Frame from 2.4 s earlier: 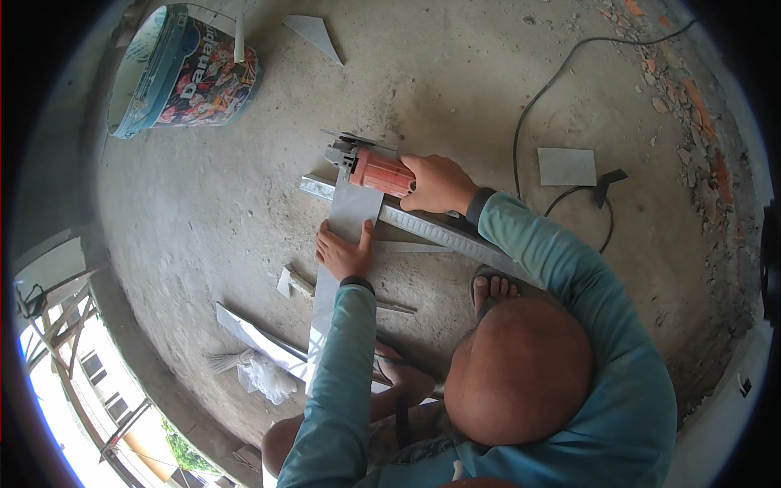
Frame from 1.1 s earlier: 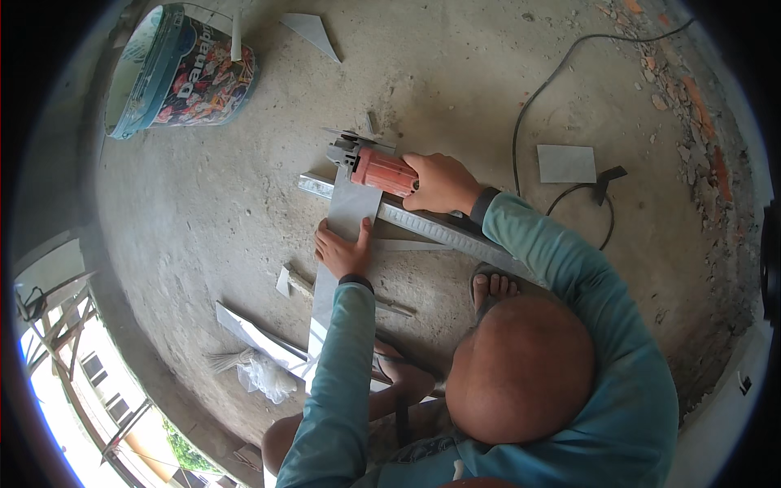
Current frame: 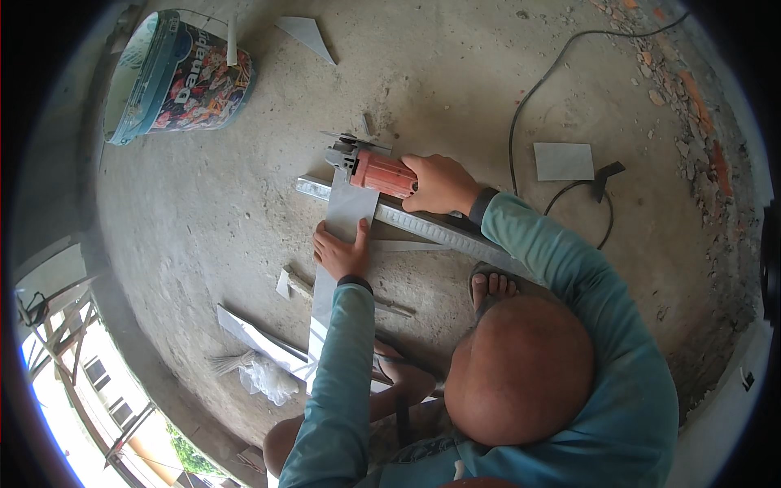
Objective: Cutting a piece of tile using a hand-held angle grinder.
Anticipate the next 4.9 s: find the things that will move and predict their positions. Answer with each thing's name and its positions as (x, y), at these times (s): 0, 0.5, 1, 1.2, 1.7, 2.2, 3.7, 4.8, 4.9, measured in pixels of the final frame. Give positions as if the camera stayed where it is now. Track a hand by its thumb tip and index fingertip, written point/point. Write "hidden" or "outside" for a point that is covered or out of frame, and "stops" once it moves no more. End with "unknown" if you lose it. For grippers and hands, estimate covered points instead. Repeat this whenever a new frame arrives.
red angle grinder: (378, 172) (379, 173) (381, 174) (381, 174) (384, 174) (387, 176) (392, 178) stops
left hand: (364, 221)/(321, 224) (364, 220)/(322, 224) (361, 219)/(322, 224) (360, 219)/(322, 224) (359, 218)/(321, 224) (357, 218)/(322, 225) (344, 223)/(321, 225) (344, 220)/(321, 224) unknown
right hand: (409, 204)/(411, 174) (411, 203)/(412, 173) (412, 203)/(415, 176) (413, 203)/(415, 176) (415, 205)/(415, 175) (418, 205)/(417, 175) (423, 207)/(423, 179) stops

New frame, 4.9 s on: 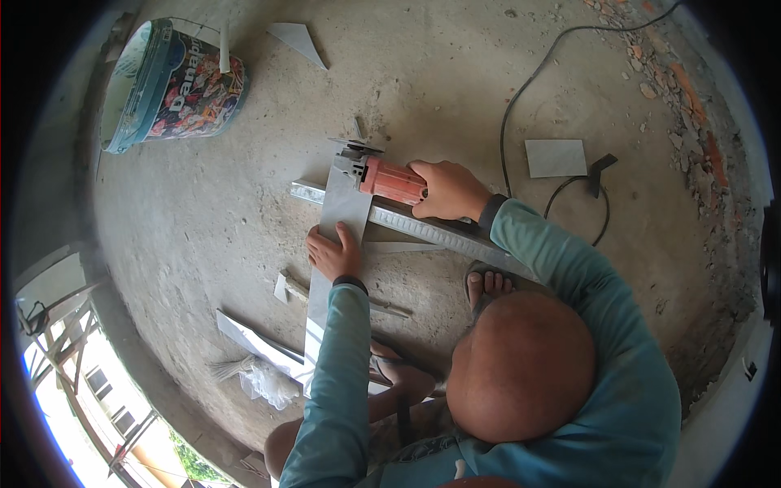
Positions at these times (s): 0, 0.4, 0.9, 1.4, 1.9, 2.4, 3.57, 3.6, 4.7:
red angle grinder: (388, 181) (388, 181) (388, 181) (393, 182) (388, 182) (390, 182) (396, 182) (396, 180) (510, 134)
long grey tile strip: (330, 260) (331, 260) (329, 259) (329, 259) (329, 260) (329, 261) (329, 260) (329, 261) (368, 251)
right hand: (419, 209)/(418, 180) (419, 210)/(417, 179) (420, 210)/(418, 179) (425, 208)/(418, 175) (420, 210)/(416, 178) (420, 211)/(419, 179) (425, 210)/(423, 179) (424, 209)/(423, 178) (524, 184)/(515, 141)

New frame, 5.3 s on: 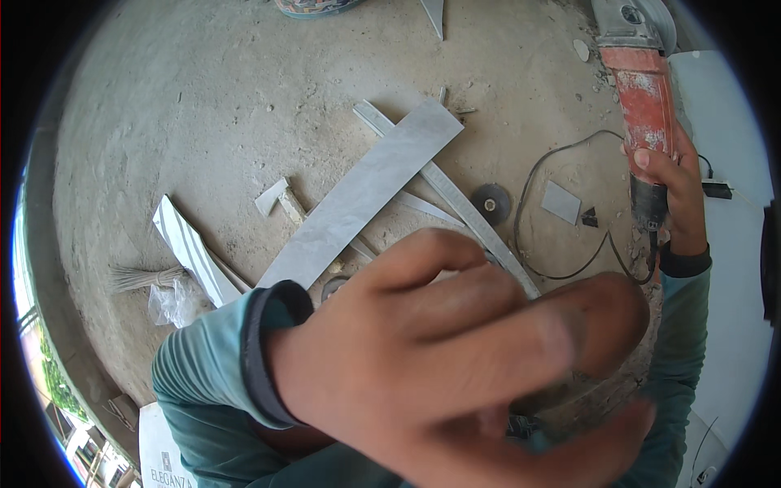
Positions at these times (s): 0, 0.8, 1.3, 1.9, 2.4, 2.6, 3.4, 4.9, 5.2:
red angle grinder: (644, 104) (268, 131) (161, 270) (122, 277) (88, 363) (94, 366) (132, 318) (460, 75) (541, 73)
long grey tile strip: (351, 205) (351, 205) (345, 224) (384, 96) outside outside (343, 227) (363, 213) (363, 213)
left hand: (533, 363)/(606, 323) (287, 126)/(303, 115) (157, 274)/(169, 244) (116, 304)/(127, 237) (93, 400)/(74, 348) (99, 405)/(84, 356) (121, 349)/(123, 298) unknown
right hand: (643, 150)/(635, 117) (344, 136)/(341, 148) (366, 205)/(369, 217) (411, 53)/(394, 59) outside outside (284, 275)/(301, 246) (476, 136)/(449, 135) (535, 99)/(520, 102)

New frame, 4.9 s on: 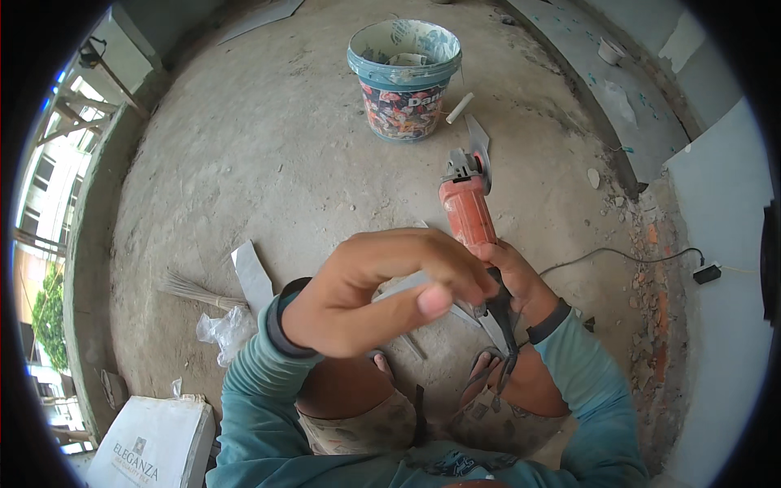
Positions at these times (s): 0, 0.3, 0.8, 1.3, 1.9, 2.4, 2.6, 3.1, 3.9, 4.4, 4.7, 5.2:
red angle grinder: (469, 213) (527, 206) (512, 217) (506, 214) (503, 209) (511, 207) (510, 201) (527, 200) (552, 215) (556, 228) (544, 230) (535, 233)
long grey tile strip: (403, 289) (403, 289) (403, 289) (403, 289) (403, 289) (403, 289) (403, 289) (403, 289) (403, 289) (368, 321) (382, 310) (402, 302)
left hand: (443, 296)/(475, 300) (406, 418)/(484, 426) (435, 377)/(483, 403) (336, 327)/(486, 336) (389, 222)/(426, 240) (449, 268)/(458, 289) (474, 384)/(454, 399) (504, 419)/(511, 385) (399, 330)/(396, 296) (385, 340)/(361, 301) (390, 337)/(366, 299) (414, 324)/(393, 287)
right hand: (472, 247)/(461, 247) (519, 224)/(514, 227) (512, 238)/(510, 239) (506, 233)/(503, 235) (507, 225)/(501, 230) (513, 221)/(508, 227) (510, 217)/(501, 223) (527, 216)/(515, 219) (559, 233)/(544, 235) (565, 247)/(551, 242) (553, 252)/(540, 256) (542, 257)/(533, 255)

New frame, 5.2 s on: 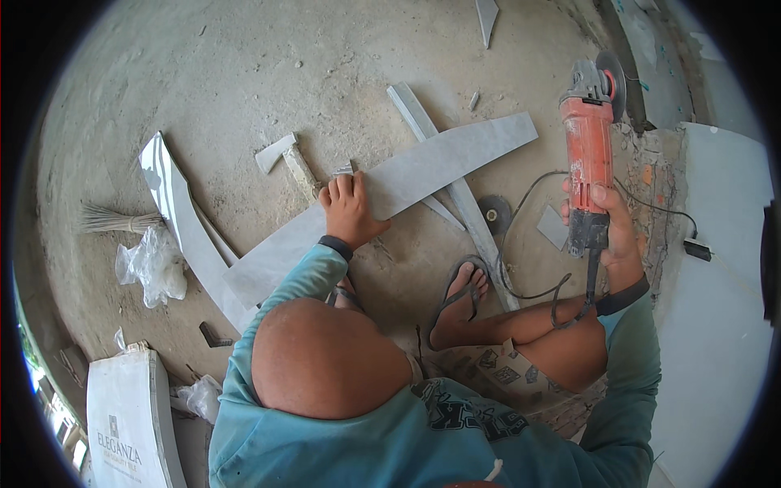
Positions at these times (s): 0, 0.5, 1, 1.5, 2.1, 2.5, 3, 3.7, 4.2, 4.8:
red angle grinder: (589, 150) (585, 149) (562, 123) (503, 138) (518, 137) (518, 142) (521, 149) (514, 162) (516, 169) (490, 179)
long grey tile strip: (372, 195) (383, 194) (371, 203) (368, 198) (372, 200) (370, 209) (392, 208) (398, 202) (402, 201) (404, 206)
left hand: (383, 221)/(359, 172) (399, 219)/(370, 167) (332, 234)/(331, 200) (333, 241)/(320, 200) (349, 249)/(337, 197) (347, 258)/(334, 204) (390, 235)/(354, 189) (413, 170)/(394, 181) (421, 165)/(401, 178) (480, 203)/(470, 186)
right hand: (598, 187)/(574, 173) (596, 187)/(567, 176) (566, 158)/(548, 141) (512, 173)/(489, 156) (523, 169)/(501, 151) (524, 177)/(499, 160) (525, 183)/(507, 164) (518, 196)/(503, 178) (519, 201)/(504, 182) (501, 214)/(483, 192)

